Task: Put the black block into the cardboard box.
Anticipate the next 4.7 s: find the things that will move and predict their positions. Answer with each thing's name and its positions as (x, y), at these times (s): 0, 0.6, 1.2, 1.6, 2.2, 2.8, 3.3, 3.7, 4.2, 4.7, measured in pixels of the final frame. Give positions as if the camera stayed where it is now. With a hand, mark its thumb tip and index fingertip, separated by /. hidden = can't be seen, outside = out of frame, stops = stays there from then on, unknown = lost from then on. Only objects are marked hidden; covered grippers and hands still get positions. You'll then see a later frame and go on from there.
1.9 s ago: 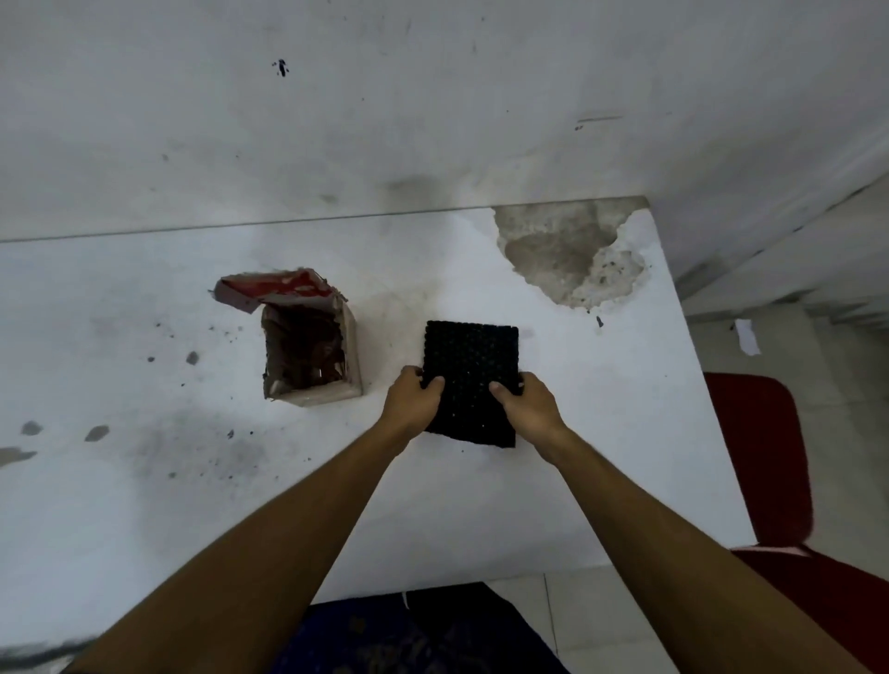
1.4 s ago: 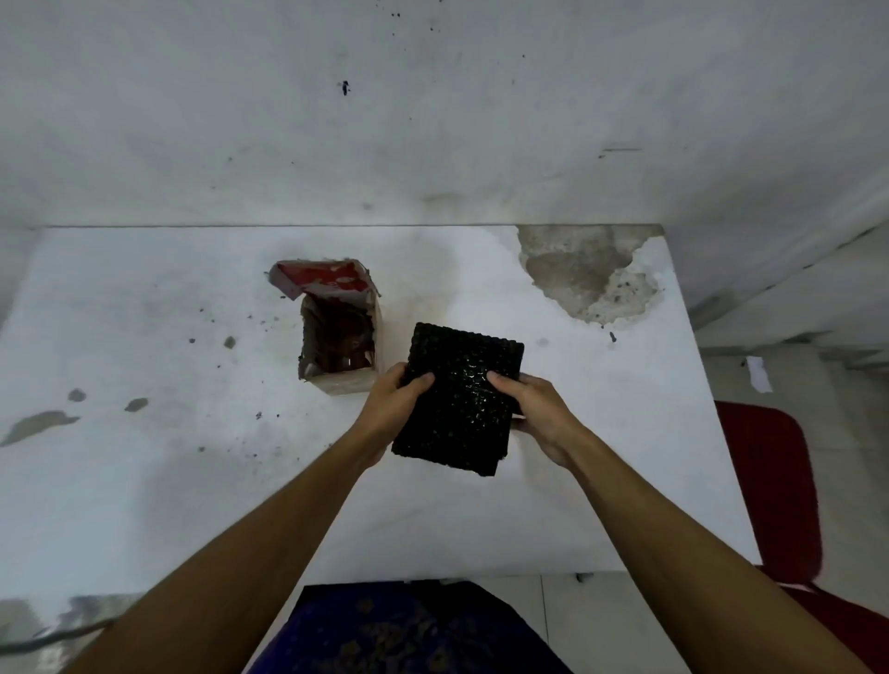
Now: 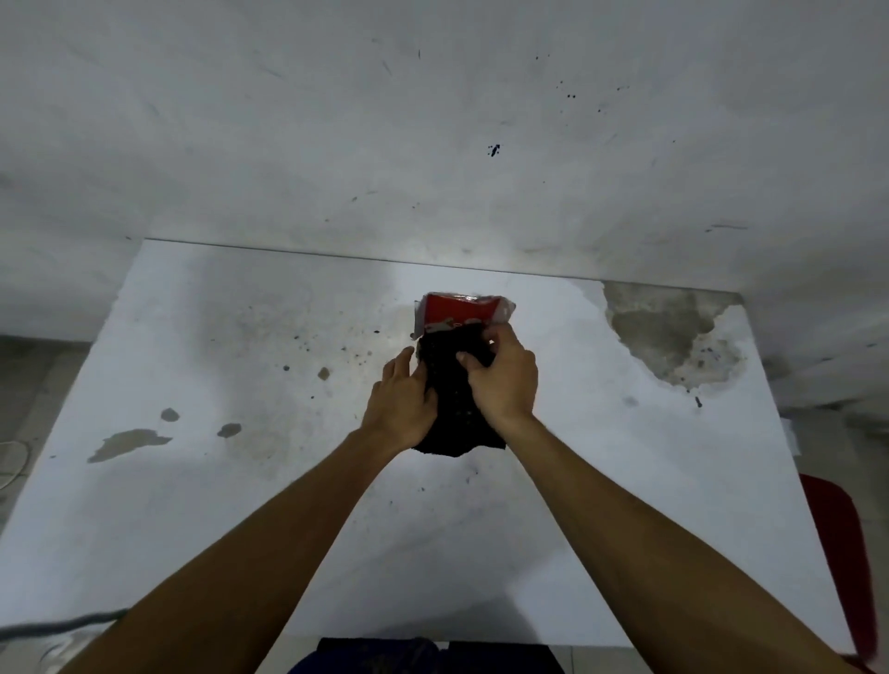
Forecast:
left hand: (434, 383)/(428, 348) (434, 373)/(430, 341) (436, 371)/(443, 335) (430, 364)/(435, 345) (432, 409)/(436, 346) (415, 396)/(431, 393) (438, 395)/(437, 386) (439, 410)/(438, 393) (434, 411)/(425, 396) (446, 411)/(443, 363)
right hand: (464, 351)/(477, 341) (481, 363)/(478, 365) (469, 368)/(472, 353) (491, 364)/(489, 355) (485, 400)/(489, 381) (481, 402)/(489, 411) (475, 430)/(489, 415) (488, 415)/(487, 413) (465, 405)/(476, 409) (483, 397)/(474, 374)

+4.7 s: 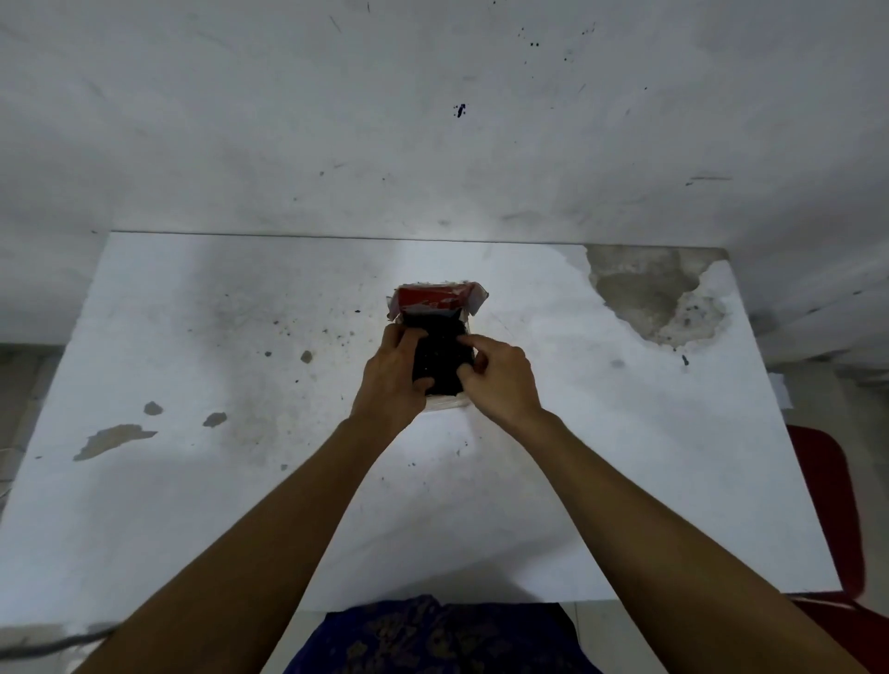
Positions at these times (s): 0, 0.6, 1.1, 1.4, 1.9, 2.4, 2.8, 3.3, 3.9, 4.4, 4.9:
left hand: (428, 385)/(422, 336) (423, 386)/(427, 322) (423, 384)/(427, 326) (420, 375)/(417, 337) (427, 373)/(425, 317) (422, 387)/(424, 323) (433, 380)/(426, 323) (433, 374)/(422, 331) (411, 363)/(403, 334) (411, 368)/(401, 344) (414, 372)/(403, 346)
right hand: (464, 368)/(455, 346) (444, 378)/(446, 340) (462, 382)/(456, 343) (455, 381)/(458, 339) (453, 380)/(431, 340) (441, 384)/(432, 328) (437, 377)/(427, 327) (441, 380)/(447, 337) (442, 374)/(431, 325) (439, 381)/(432, 316) (428, 383)/(424, 319)

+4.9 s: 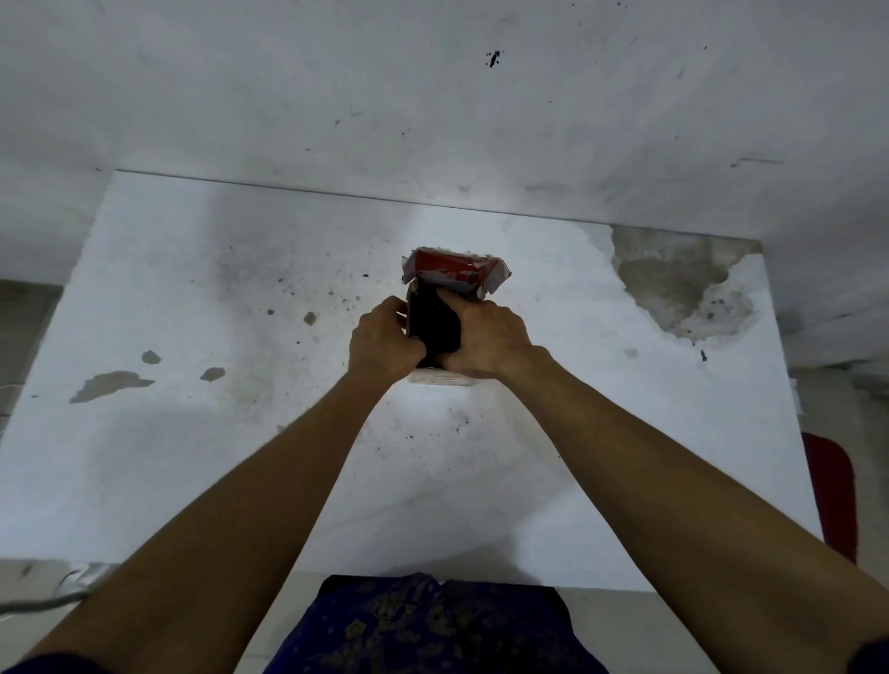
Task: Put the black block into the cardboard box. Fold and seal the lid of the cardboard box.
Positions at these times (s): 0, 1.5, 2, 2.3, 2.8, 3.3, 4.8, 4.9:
black bubble-wrap block: (433, 325) (445, 326) (427, 333) (425, 333) (429, 336) (439, 326) (469, 321) (471, 322)
cardboard box with red-lined lid: (446, 318) (445, 329) (444, 319) (445, 318) (444, 317) (443, 304) (458, 303) (458, 303)
left hand: (419, 343)/(410, 315) (393, 304)/(410, 276) (413, 315)/(414, 280) (415, 342)/(416, 301) (409, 353)/(409, 305) (429, 350)/(409, 308) (479, 337)/(463, 301) (477, 333)/(467, 300)
right hand: (433, 356)/(435, 289) (494, 318)/(482, 279) (437, 343)/(414, 310) (418, 350)/(411, 322) (425, 357)/(420, 333) (472, 320)/(457, 250) (480, 340)/(474, 259) (480, 343)/(475, 263)

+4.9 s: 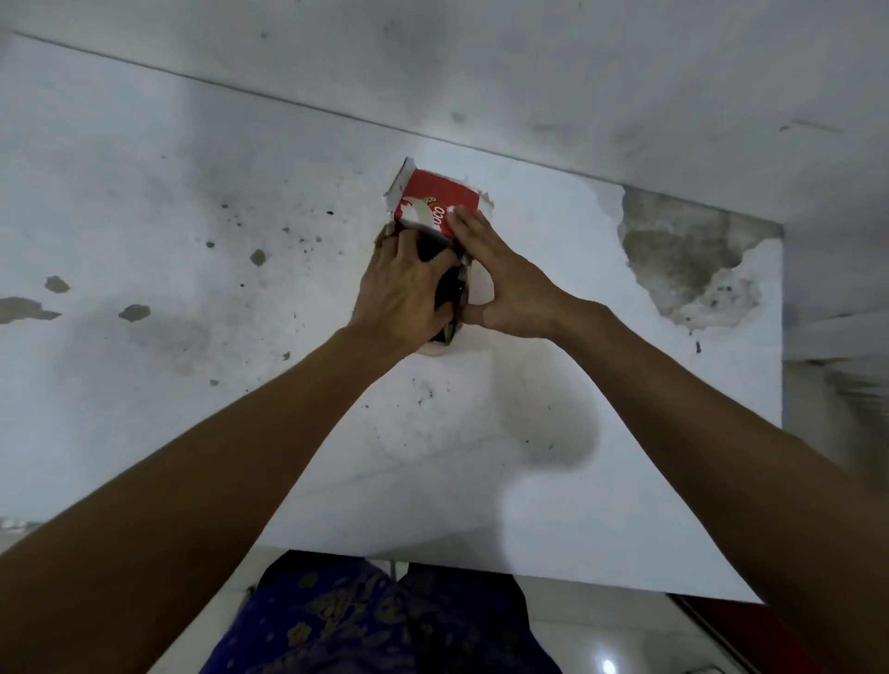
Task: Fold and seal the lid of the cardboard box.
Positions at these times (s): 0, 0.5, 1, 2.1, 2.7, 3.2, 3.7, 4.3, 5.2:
black bubble-wrap block: (446, 286) (444, 290) (432, 283) (332, 319) (344, 314) (328, 388) stops
cardboard box with red-lined lid: (433, 261) (432, 261) (435, 254) (416, 262) (417, 261) (416, 272) (414, 297) stops
left hand: (452, 300)/(445, 258) (446, 309)/(453, 260) (424, 292)/(423, 231) (372, 321)/(363, 287) (376, 320)/(362, 278) (377, 262)/(355, 202) (344, 294)/(383, 231) (373, 285)/(373, 250) (371, 296)/(373, 251)
right hand: (453, 312)/(459, 214) (447, 307)/(460, 214) (446, 310)/(450, 214) (388, 314)/(383, 280) (432, 334)/(390, 258) (489, 238)/(488, 218) (491, 293)/(460, 256) (434, 324)/(466, 260) (440, 340)/(469, 268)

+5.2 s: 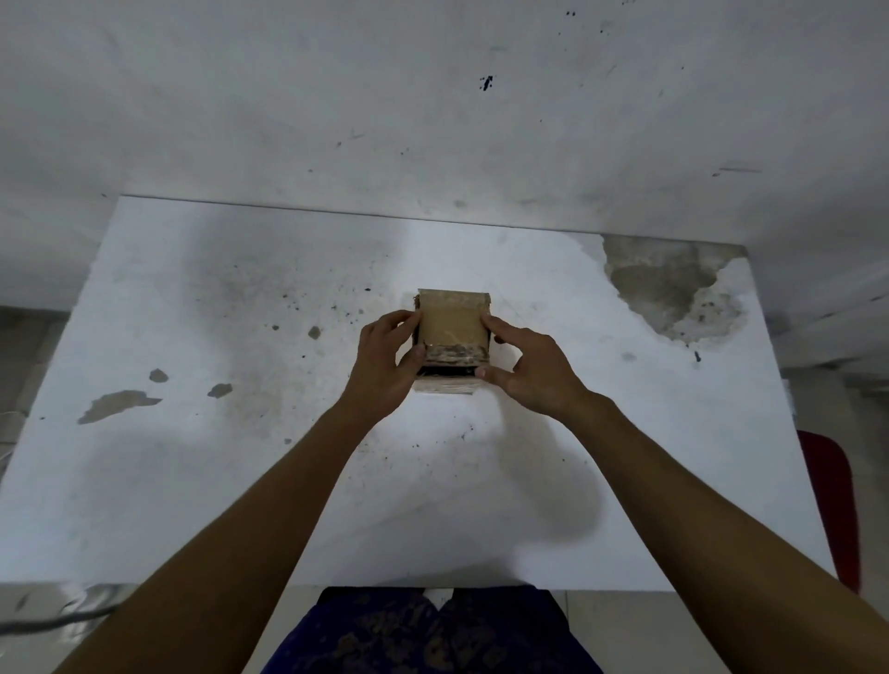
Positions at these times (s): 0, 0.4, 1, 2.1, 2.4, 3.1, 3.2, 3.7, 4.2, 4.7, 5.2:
left hand: (418, 344)/(414, 310) (416, 341)/(415, 310) (422, 358)/(417, 303) (428, 344)/(414, 311) (426, 342)/(420, 315) (427, 336)/(425, 309) (426, 333)/(425, 307) (433, 338)/(427, 315) (421, 346)/(432, 337) (432, 364)/(422, 311) (435, 361)/(424, 320)
right hand: (476, 372)/(490, 313) (479, 366)/(488, 315) (473, 367)/(482, 322) (476, 356)/(483, 315) (470, 363)/(482, 319) (493, 371)/(491, 328) (494, 381)/(491, 336) (499, 368)/(488, 330) (495, 366)/(487, 333) (499, 371)/(489, 331) (486, 358)/(480, 336)

